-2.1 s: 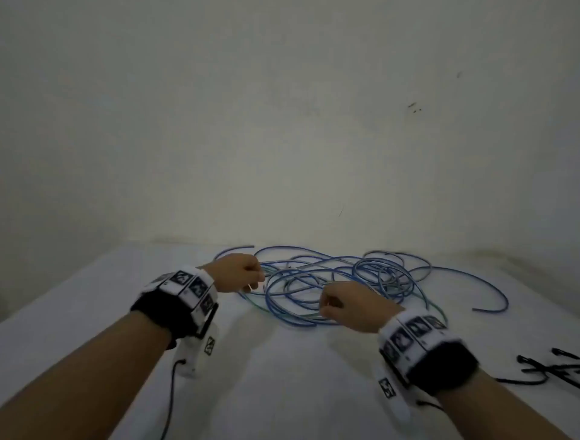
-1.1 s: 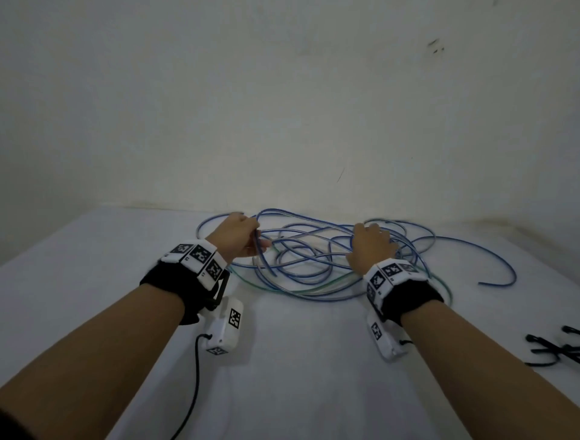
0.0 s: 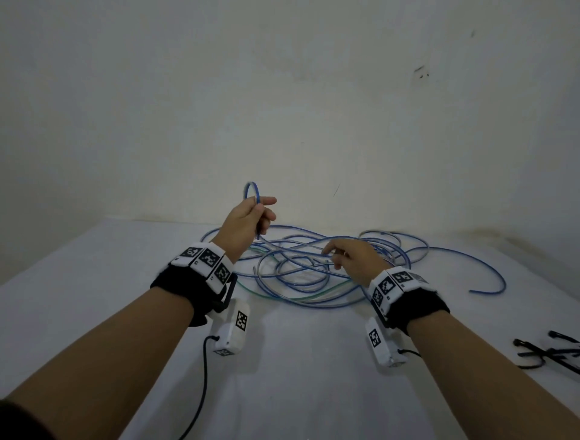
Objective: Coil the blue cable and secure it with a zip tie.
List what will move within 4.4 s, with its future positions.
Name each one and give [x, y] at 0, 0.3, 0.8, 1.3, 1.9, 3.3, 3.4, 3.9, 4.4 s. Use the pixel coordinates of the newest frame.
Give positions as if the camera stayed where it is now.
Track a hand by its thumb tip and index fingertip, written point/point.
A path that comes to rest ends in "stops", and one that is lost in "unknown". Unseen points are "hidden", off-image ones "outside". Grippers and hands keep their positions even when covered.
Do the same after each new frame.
blue cable: [253, 189] [268, 209] [302, 245] [301, 238] [308, 234] [300, 227] [289, 227] [244, 222] [279, 265]
left hand: [258, 205]/[274, 203] [276, 234]/[287, 246] [285, 238]/[288, 260] [290, 214]/[295, 235] [296, 240]/[293, 260] [305, 235]/[301, 249] [291, 229]/[288, 241] [253, 223]/[249, 240] [280, 254]/[265, 277]
right hand: [334, 253]/[324, 254] [324, 256]/[317, 260] [325, 243]/[327, 240] [313, 248]/[313, 245] [343, 209]/[332, 221] [311, 260]/[308, 261] [313, 265]/[310, 257] [352, 259]/[350, 260] [349, 234]/[339, 229]

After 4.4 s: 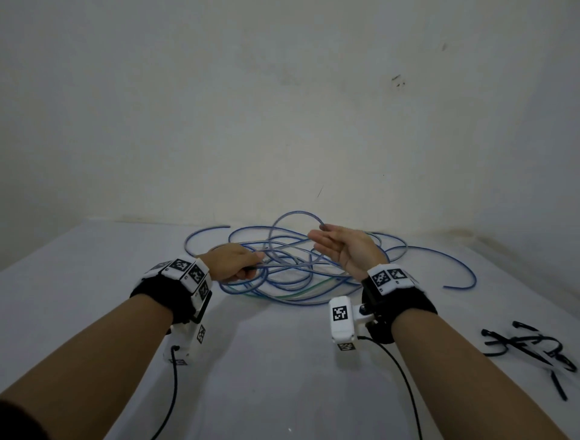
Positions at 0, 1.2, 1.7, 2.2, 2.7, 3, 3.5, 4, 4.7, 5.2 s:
blue cable: [263, 263] [234, 201] [279, 227] [283, 242] [288, 234] [288, 234] [286, 234] [282, 259] [290, 244] [299, 227]
left hand: [264, 252]/[249, 276] [209, 181]/[222, 186] [278, 228]/[284, 240] [272, 218]/[280, 237] [271, 216]/[287, 226] [270, 215]/[288, 231] [274, 222]/[287, 230] [280, 226]/[284, 252] [286, 204]/[290, 226] [293, 195]/[302, 208]
right hand: [330, 233]/[321, 228] [322, 264]/[319, 262] [294, 235]/[287, 237] [306, 236]/[308, 227] [298, 246]/[299, 245] [293, 252]/[288, 250] [289, 253]/[279, 254] [291, 238]/[285, 225] [296, 206]/[293, 208] [314, 180]/[310, 183]

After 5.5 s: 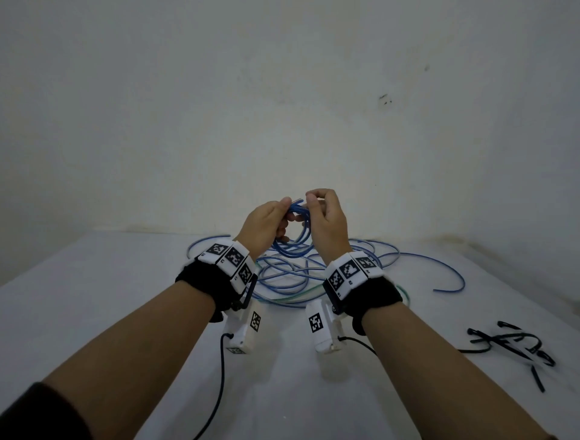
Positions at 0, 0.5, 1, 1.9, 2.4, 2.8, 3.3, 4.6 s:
blue cable: [294, 234] [304, 255] [375, 274] [440, 291] [417, 282] [374, 270] [305, 256] [263, 258]
white zip tie: hidden hidden hidden hidden [475, 306] [412, 240] [335, 227] [273, 222]
left hand: [288, 196]/[294, 219] [302, 223]/[305, 240] [370, 246]/[378, 262] [429, 267]/[437, 280] [407, 258]/[415, 274] [364, 246]/[371, 263] [295, 229]/[299, 247] [250, 227]/[256, 243]
right hand: [311, 194]/[307, 197] [313, 222]/[307, 222] [384, 245]/[381, 248] [518, 341]/[523, 345] [481, 295]/[476, 299] [411, 247]/[409, 252] [329, 236]/[327, 237] [269, 222]/[267, 226]

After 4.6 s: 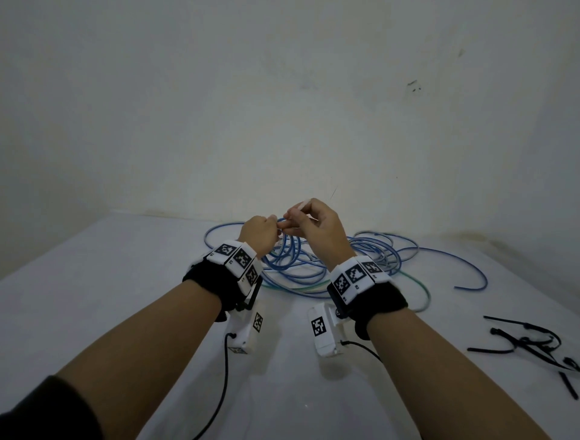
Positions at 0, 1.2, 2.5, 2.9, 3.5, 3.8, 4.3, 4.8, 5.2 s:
blue cable: [284, 247] [269, 238] [244, 221] [267, 214] [278, 216] [271, 219] [267, 218] [271, 223] [273, 228]
white zip tie: [297, 210] [273, 207] [243, 202] [267, 196] [279, 196] [271, 196] [267, 197] [271, 200] [276, 206]
left hand: [272, 214]/[276, 231] [261, 204]/[261, 207] [238, 187]/[238, 192] [263, 183]/[263, 186] [274, 180]/[277, 181] [264, 180]/[267, 179] [261, 181]/[266, 180] [265, 187]/[268, 186] [272, 194]/[275, 192]
right hand: [293, 209]/[291, 214] [277, 183]/[277, 179] [251, 179]/[250, 197] [276, 178]/[272, 186] [282, 181]/[279, 189] [274, 181]/[274, 189] [271, 185]/[271, 190] [275, 189]/[276, 195] [279, 194]/[282, 203]

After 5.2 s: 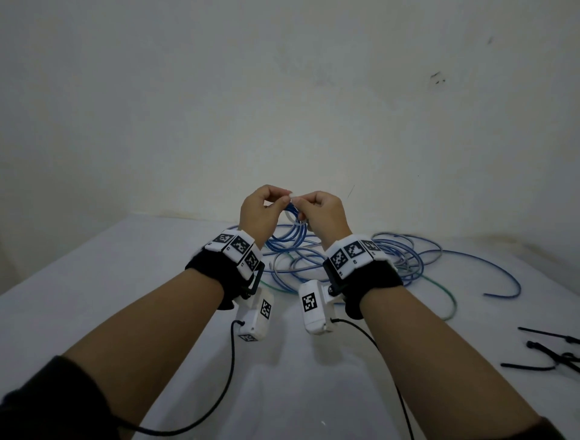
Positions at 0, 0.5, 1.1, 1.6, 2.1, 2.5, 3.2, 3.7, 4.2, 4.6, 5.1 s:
blue cable: [287, 231] [283, 237] [262, 251] [254, 247] [250, 238] [247, 239] [248, 239] [246, 244] [246, 249] [243, 245] [234, 246]
white zip tie: [291, 209] [285, 217] [276, 225] [268, 222] [263, 220] [257, 219] [258, 219] [258, 223] [260, 220] [250, 222] [242, 219]
left hand: [287, 196]/[289, 194] [285, 203]/[287, 204] [271, 222]/[270, 223] [261, 215]/[260, 220] [266, 225]/[257, 215] [261, 223]/[253, 211] [261, 222]/[254, 209] [264, 227]/[254, 217] [266, 231]/[254, 223] [258, 227]/[249, 216] [247, 224]/[240, 215]
right hand: [294, 195]/[297, 205] [290, 199]/[285, 199] [274, 221]/[273, 225] [266, 212]/[267, 217] [258, 206]/[260, 216] [256, 212]/[254, 218] [258, 210]/[254, 212] [260, 219]/[257, 218] [260, 203]/[260, 210] [254, 211]/[249, 214] [241, 212]/[239, 217]

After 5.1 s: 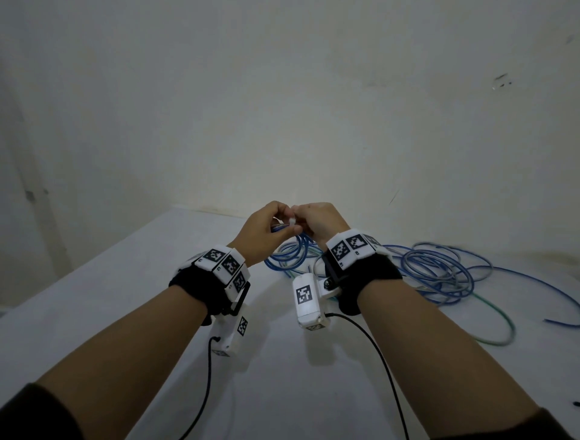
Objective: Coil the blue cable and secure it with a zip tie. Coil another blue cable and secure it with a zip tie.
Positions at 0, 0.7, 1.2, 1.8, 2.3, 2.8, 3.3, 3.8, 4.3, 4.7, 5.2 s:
blue cable: [285, 249] [262, 243] [254, 240] [256, 231] [235, 229] [218, 244] [179, 264] [184, 273] stops
white zip tie: [292, 221] [266, 216] [260, 214] [270, 212] [239, 194] [221, 210] [188, 238] [196, 258] stops
left hand: [298, 226]/[293, 217] [271, 215]/[264, 210] [260, 212]/[251, 207] [242, 206]/[259, 220] [251, 227]/[240, 235] [208, 228]/[208, 231] [172, 254]/[165, 260] [192, 234]/[187, 241] [320, 240]/[318, 242] [381, 267]/[375, 265] [390, 270]/[387, 260]
right hand: [291, 214]/[289, 219] [269, 206]/[267, 204] [263, 205]/[260, 206] [270, 201]/[269, 202] [241, 211]/[246, 211] [226, 226]/[230, 225] [196, 260]/[193, 260] [230, 237]/[226, 243] [349, 225]/[348, 228] [416, 275]/[420, 279] [413, 285]/[414, 284]

